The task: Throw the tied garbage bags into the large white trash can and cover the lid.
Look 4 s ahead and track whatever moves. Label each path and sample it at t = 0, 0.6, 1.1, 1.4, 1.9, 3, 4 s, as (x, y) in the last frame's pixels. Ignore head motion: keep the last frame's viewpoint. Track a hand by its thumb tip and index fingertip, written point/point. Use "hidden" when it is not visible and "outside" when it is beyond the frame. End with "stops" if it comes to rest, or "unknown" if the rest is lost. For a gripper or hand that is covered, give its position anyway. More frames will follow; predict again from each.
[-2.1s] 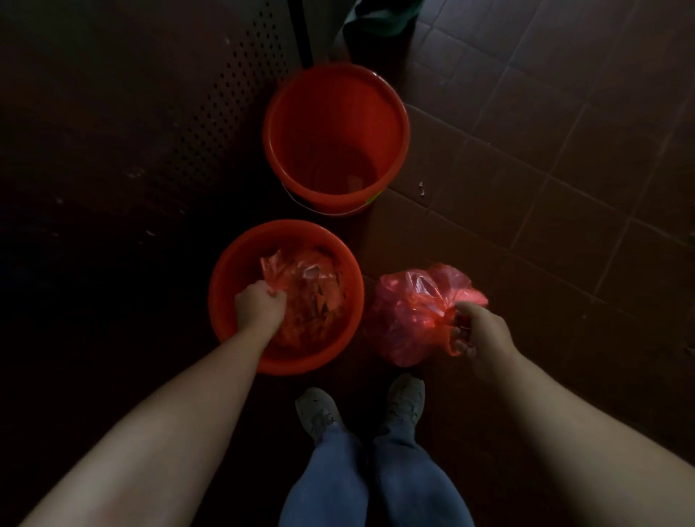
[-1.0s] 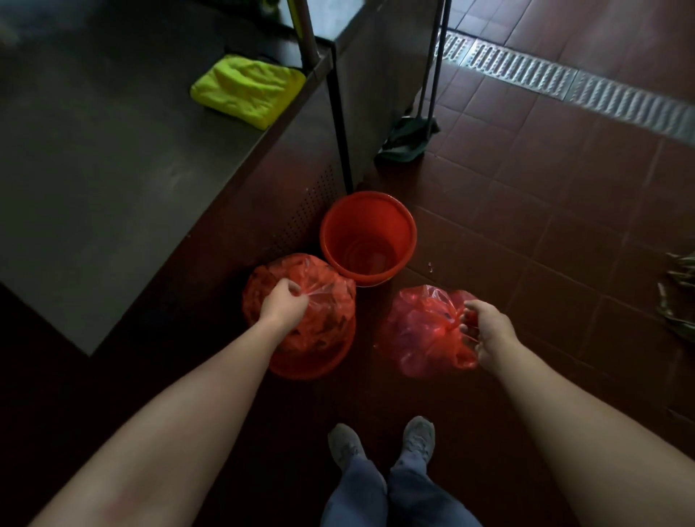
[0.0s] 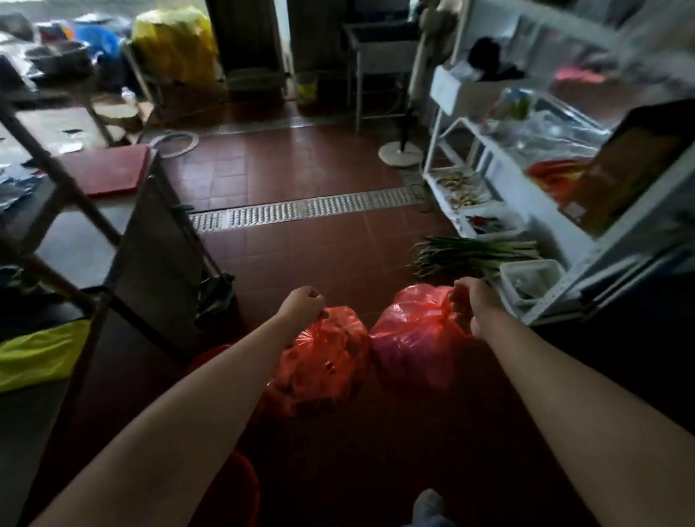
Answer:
orange-red garbage bag with dark scraps: (320, 361) (552, 330) outside outside outside outside outside
pinkish-red garbage bag: (419, 337) outside outside outside outside outside outside
left hand: (320, 304)/(322, 308) (568, 276)/(559, 276) outside outside outside outside outside
right hand: (451, 285)/(451, 291) outside outside outside outside outside outside

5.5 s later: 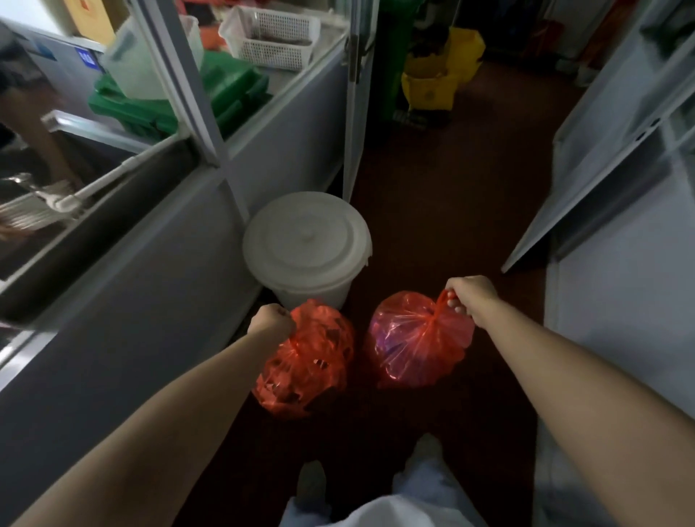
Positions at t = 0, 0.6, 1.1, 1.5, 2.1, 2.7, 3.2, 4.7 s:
orange-red garbage bag with dark scraps: (305, 360) (370, 303) (379, 287) (381, 287) (380, 301) stops
pinkish-red garbage bag: (419, 338) (419, 280) (407, 264) (397, 268) (400, 283) stops
left hand: (292, 326)/(292, 326) (341, 291)/(340, 289) (369, 293)/(368, 292) (381, 298)/(379, 298) (382, 308)/(382, 306) (378, 291)/(368, 297) (348, 220)/(335, 225) (313, 238)/(303, 237)
right hand: (446, 289)/(445, 291) (431, 241)/(432, 241) (419, 221)/(419, 224) (409, 242)/(409, 241) (402, 266)/(404, 266) (395, 251)/(393, 245) (373, 202)/(365, 200) (390, 231)/(388, 232)

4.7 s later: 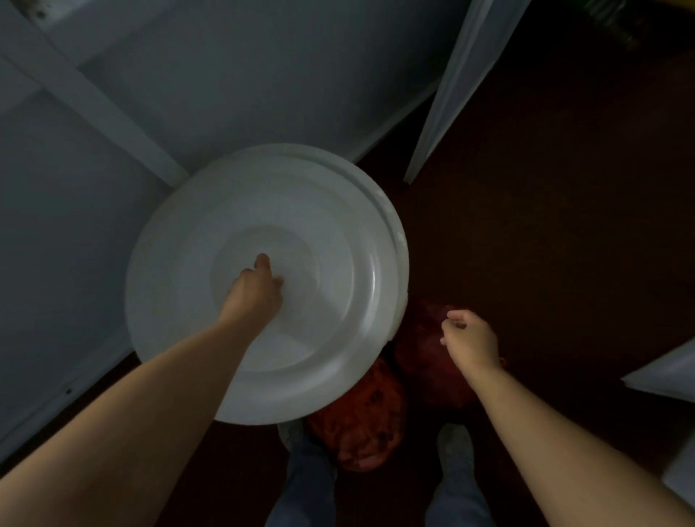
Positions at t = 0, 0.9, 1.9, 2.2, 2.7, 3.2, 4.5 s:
pinkish-red garbage bag: (434, 356) (434, 356) (445, 349) (447, 350) (480, 393) (453, 363) (307, 310)
round white trash can lid: (262, 285) outside outside outside outside outside outside
left hand: (277, 278)/(260, 264) outside (370, 522)/(354, 526) (374, 524)/(358, 526) outside outside outside
right hand: (449, 323)/(446, 315) (456, 449)/(452, 440) (478, 368)/(485, 352) (490, 374)/(484, 371) (534, 409)/(528, 411) (635, 506)/(612, 430) (258, 417)/(248, 421)

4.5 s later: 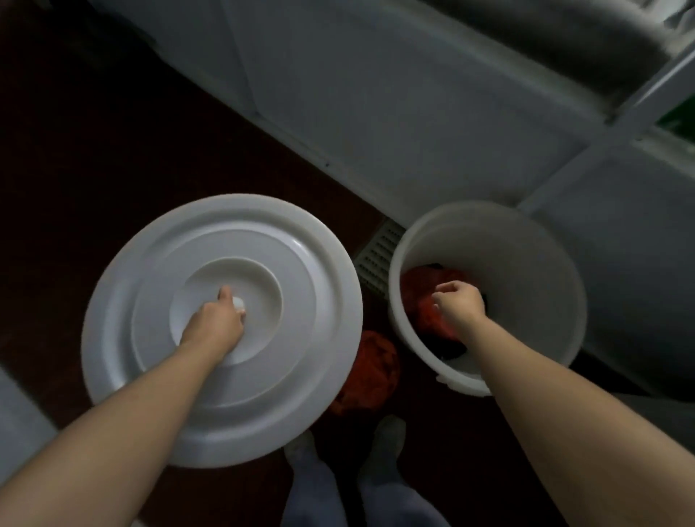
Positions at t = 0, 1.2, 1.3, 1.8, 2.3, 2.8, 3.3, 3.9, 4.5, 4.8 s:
orange-red garbage bag with dark scraps: (367, 373) (359, 371) (357, 370) (337, 351) (313, 272) (466, 276) (574, 308) hidden hidden hidden
round white trash can lid: (223, 325) (247, 378) (241, 379) (180, 388) (99, 319) (205, 255) (375, 251) (452, 280) (471, 296) (471, 296)
left hand: (235, 312)/(221, 301) (256, 374)/(248, 368) (253, 374)/(244, 367) (189, 372)/(180, 365) (95, 300)/(74, 280) (229, 236)/(211, 211) (409, 233)/(397, 217) (480, 264)/(472, 250) (498, 290)/(494, 276) (501, 293)/(495, 275)
right hand: (429, 301)/(428, 296) (364, 376)/(371, 377) (364, 375)/(366, 376) (336, 341)/(332, 345) (354, 238)/(354, 243) (527, 223)/(532, 221) (641, 263)/(618, 255) (599, 308)/(589, 305) (558, 335)/(550, 326) (556, 336)/(548, 330)

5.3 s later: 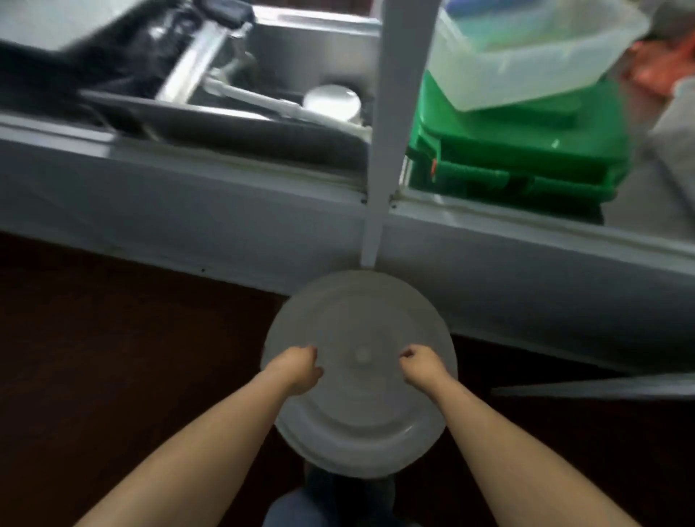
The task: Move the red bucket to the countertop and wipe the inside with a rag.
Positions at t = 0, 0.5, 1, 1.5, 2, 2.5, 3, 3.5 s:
left hand: (320, 368)/(309, 357) outside outside outside outside outside outside outside
right hand: (404, 363)/(397, 367) (137, 355)/(129, 369) outside outside outside outside outside outside

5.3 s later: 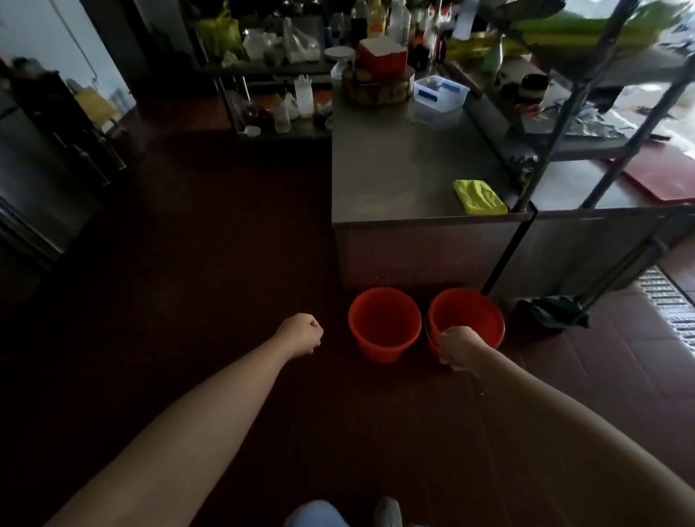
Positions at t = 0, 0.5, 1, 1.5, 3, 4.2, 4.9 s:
red plastic bucket: (384, 324) (384, 324) (384, 324) (384, 324) (375, 292) (382, 155) (386, 153)
left hand: (318, 327)/(322, 333) (339, 257)/(344, 266) (347, 270)/(355, 282) (340, 293)/(347, 305) (312, 241)/(319, 259) (329, 110)/(334, 124) (332, 122)/(348, 121)
right hand: (439, 339)/(438, 340) (431, 270)/(428, 280) (431, 280)/(423, 291) (426, 304)/(421, 315) (440, 233)/(427, 261) (440, 86)/(434, 112) (430, 93)/(431, 112)

